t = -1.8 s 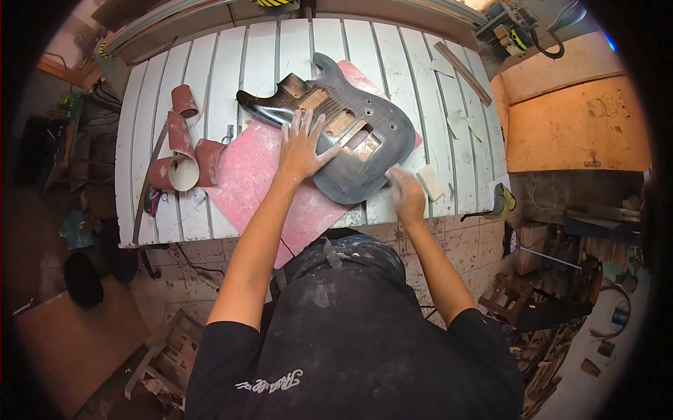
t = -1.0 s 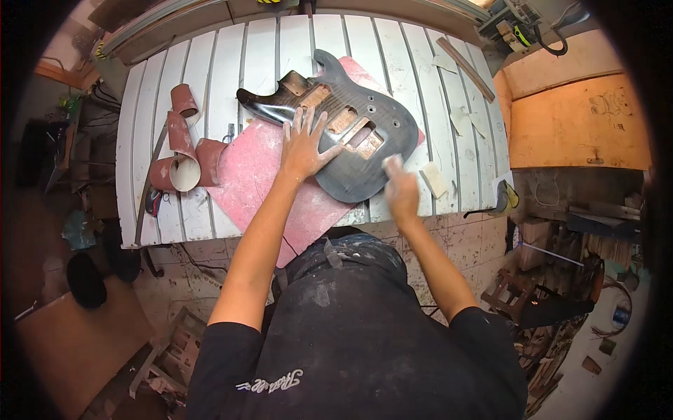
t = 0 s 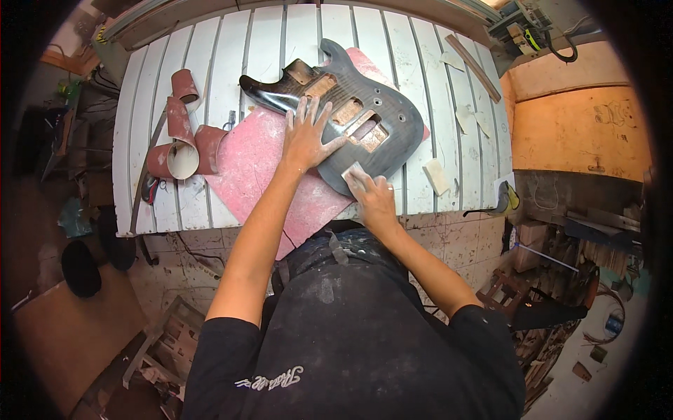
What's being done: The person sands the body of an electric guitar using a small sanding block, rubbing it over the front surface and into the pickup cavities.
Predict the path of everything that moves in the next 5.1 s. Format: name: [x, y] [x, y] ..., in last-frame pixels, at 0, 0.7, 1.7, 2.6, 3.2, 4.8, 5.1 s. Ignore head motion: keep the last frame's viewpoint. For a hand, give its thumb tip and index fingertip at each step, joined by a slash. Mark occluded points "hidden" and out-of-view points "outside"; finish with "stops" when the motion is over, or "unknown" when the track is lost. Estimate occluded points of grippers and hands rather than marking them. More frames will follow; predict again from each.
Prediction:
dark electric guitar body: [352, 115] [352, 115] [352, 115] [352, 115] [352, 114] [321, 125] [321, 126]
small gray sandpaper piece: [354, 174] [356, 181] [346, 179] [342, 173] [427, 136] [383, 140] [377, 131]
right hand: [362, 196]/[347, 177] [366, 203]/[351, 185] [361, 201]/[344, 180] [357, 195]/[342, 176] [427, 155]/[423, 137] [386, 153]/[387, 137] [381, 152]/[378, 133]

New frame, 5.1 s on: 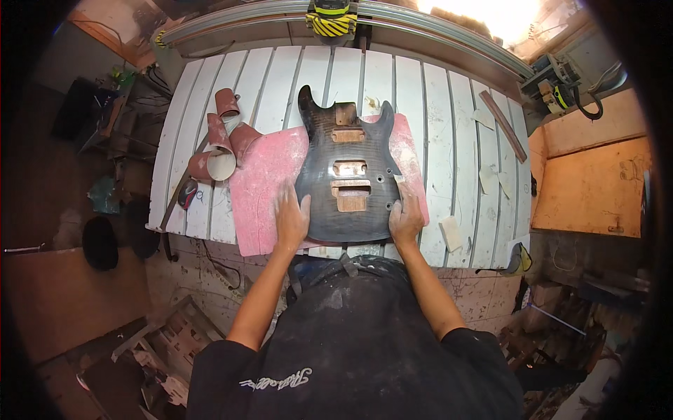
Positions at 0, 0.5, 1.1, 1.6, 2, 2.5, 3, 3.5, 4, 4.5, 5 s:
small gray sandpaper piece: [400, 183] [398, 181] [311, 214] [304, 209] [305, 215] [304, 209] [321, 224] [309, 213] [322, 223] [309, 214] [319, 184]
left hand: [308, 199]/[286, 180] [300, 198]/[290, 189] [327, 243]/[291, 205] [324, 237]/[292, 206] [326, 240]/[289, 206] [325, 239]/[289, 205] [324, 239]/[292, 207] [327, 239]/[294, 207] [326, 240]/[293, 207] [326, 240]/[294, 207] [335, 236]/[296, 203]
right hand: [401, 203]/[401, 185] [402, 203]/[400, 182] [329, 228]/[312, 216] [318, 226]/[301, 209] [320, 228]/[302, 213] [325, 231]/[308, 213] [338, 241]/[317, 223] [331, 235]/[312, 217] [339, 240]/[319, 222] [333, 236]/[313, 218] [340, 201]/[318, 184]

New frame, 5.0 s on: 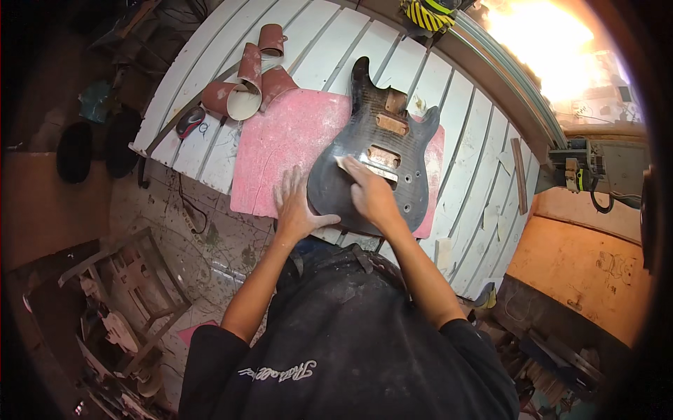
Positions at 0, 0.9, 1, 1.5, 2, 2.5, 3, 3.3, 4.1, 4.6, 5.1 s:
small gray sandpaper piece: [343, 162] [395, 195] [397, 197] [419, 203] [431, 208] [427, 208] [426, 210] [425, 209] [428, 210] [428, 211] [429, 204]
left hand: [336, 218]/[307, 171] [329, 187]/[302, 157] [333, 200]/[306, 164] [323, 163]/[310, 148] [354, 204]/[340, 161] [399, 217]/[391, 170] [330, 200]/[315, 160] [336, 222]/[334, 186] [412, 221]/[421, 185] [392, 248]/[414, 215] [353, 232]/[372, 192]
right hand: [358, 187]/[342, 160] [398, 226]/[395, 197] [399, 227]/[397, 198] [413, 229]/[416, 202] [423, 220]/[433, 204] [421, 220]/[427, 207] [421, 220]/[428, 206] [421, 220]/[427, 206] [423, 224]/[427, 213] [427, 222]/[430, 209] [425, 217]/[432, 199]

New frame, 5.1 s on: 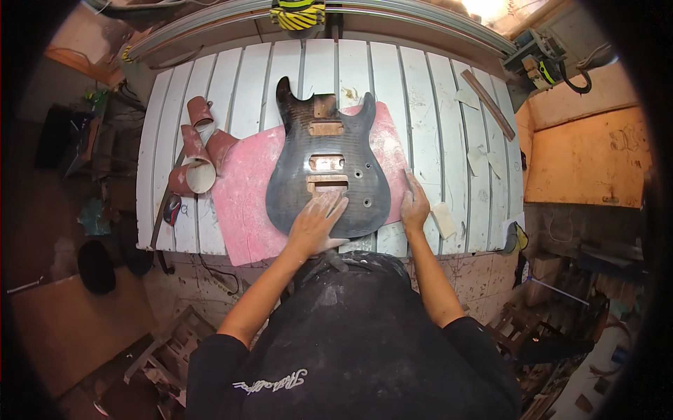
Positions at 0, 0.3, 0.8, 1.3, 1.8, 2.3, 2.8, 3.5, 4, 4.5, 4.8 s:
dark electric guitar body: [326, 165] [313, 160] [309, 162] [310, 160] [309, 162] [309, 162] [309, 162] [310, 163] [324, 169] [338, 176] [340, 178]
pink mat: [271, 185] [267, 180] [263, 186] [263, 186] [263, 186] [263, 186] [263, 186] [263, 186] [270, 191] [280, 202] [281, 202]
small gray sandpaper piece: [409, 180] [367, 201] [352, 224] [373, 184] [318, 220] [347, 218] [334, 213] [341, 221] [385, 169] [371, 161] [365, 168]
small cream sanding block: [444, 220] [444, 220] [444, 220] [444, 220] [429, 215] [366, 233] [345, 236] [343, 228] [386, 176] [369, 169] [364, 177]
left hand: [346, 240]/[345, 197] [308, 236]/[302, 194] [310, 233]/[297, 194] [317, 221]/[296, 190] [308, 230]/[308, 223] [329, 229]/[329, 216] [329, 226]/[322, 208] [312, 205]/[290, 172] [299, 204]/[267, 194] [325, 220]/[299, 195] [337, 231]/[306, 178]
right hand: [411, 194]/[409, 174] [384, 217]/[371, 198] [367, 237]/[350, 223] [374, 197]/[364, 185] [419, 208]/[427, 195] [372, 218]/[357, 209] [348, 205]/[329, 210] [347, 212]/[334, 207] [382, 164]/[379, 160] [365, 171]/[371, 157] [358, 180]/[362, 168]

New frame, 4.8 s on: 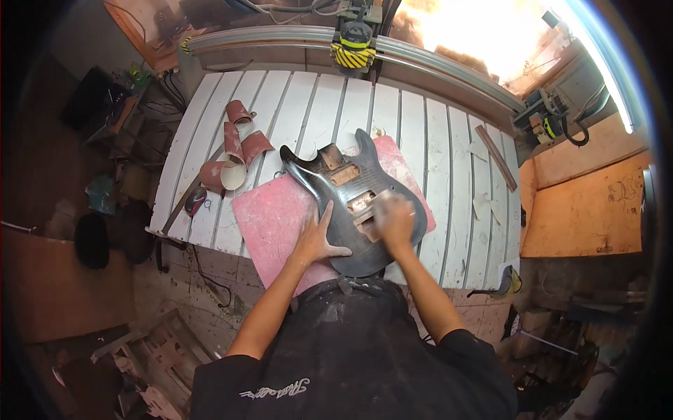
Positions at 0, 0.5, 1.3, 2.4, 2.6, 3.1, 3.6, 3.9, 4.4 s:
dark electric guitar body: [361, 203] [362, 203] [361, 203] [364, 201] [363, 200] [362, 202] [345, 196] [329, 195] [331, 206]
pink mat: [302, 218] [302, 218] [302, 218] [302, 218] [302, 218] [302, 218] [295, 200] [291, 184] [289, 188]
small gray sandpaper piece: [383, 199] [375, 205] [351, 219] [426, 202] [422, 198] [418, 190] [391, 226] [366, 244] [360, 224]
small cream sanding block: [383, 205] [377, 210] [353, 221] [428, 206] [424, 202] [420, 193] [392, 232] [369, 253] [357, 222]
left hand: [348, 253]/[328, 200] [347, 255]/[326, 201] [346, 255]/[324, 201] [383, 244]/[374, 204] [391, 237]/[380, 198] [356, 239]/[320, 212] [326, 176]/[312, 164] [316, 166]/[306, 163] [323, 173]/[316, 169]
right hand: [375, 209]/[380, 199] [367, 217]/[370, 204] [355, 223]/[357, 213] [423, 201]/[428, 197] [420, 198]/[424, 193] [414, 189]/[417, 184] [387, 226]/[396, 221] [363, 245]/[365, 237] [359, 240]/[357, 224]

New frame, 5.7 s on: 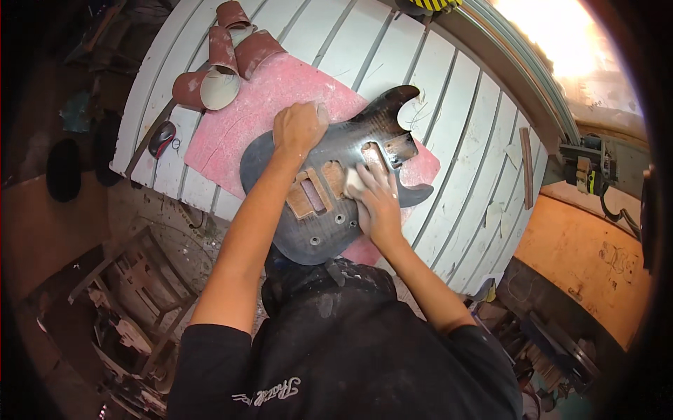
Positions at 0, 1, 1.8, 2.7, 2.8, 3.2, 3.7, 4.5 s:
dark electric guitar body: [332, 181] [335, 177] [336, 180] [322, 153] [322, 150] [328, 176] [333, 183] [337, 181]
pink mat: [282, 139] [282, 139] [282, 139] [296, 105] [300, 110] stops
small gray sandpaper piece: [353, 184] [352, 144] [370, 192] [346, 178] [347, 189] [380, 204] [400, 203] [399, 215]
small cream sanding block: [352, 185] [351, 145] [369, 193] [345, 179] [346, 190] [379, 205] [400, 205] [394, 223]
left hand: [322, 106]/[312, 114] [320, 104]/[312, 113] [321, 183]/[288, 145] [297, 142]/[295, 90] [313, 128]/[299, 87] [352, 144]/[338, 119] [375, 224]/[380, 191] [320, 128]/[305, 101]
right hand: [353, 193]/[349, 185] [353, 163]/[351, 156] [369, 200]/[367, 195] [344, 190]/[343, 182] [346, 202]/[346, 193] [376, 221]/[378, 209] [396, 215]/[401, 203] [397, 215]/[400, 206]

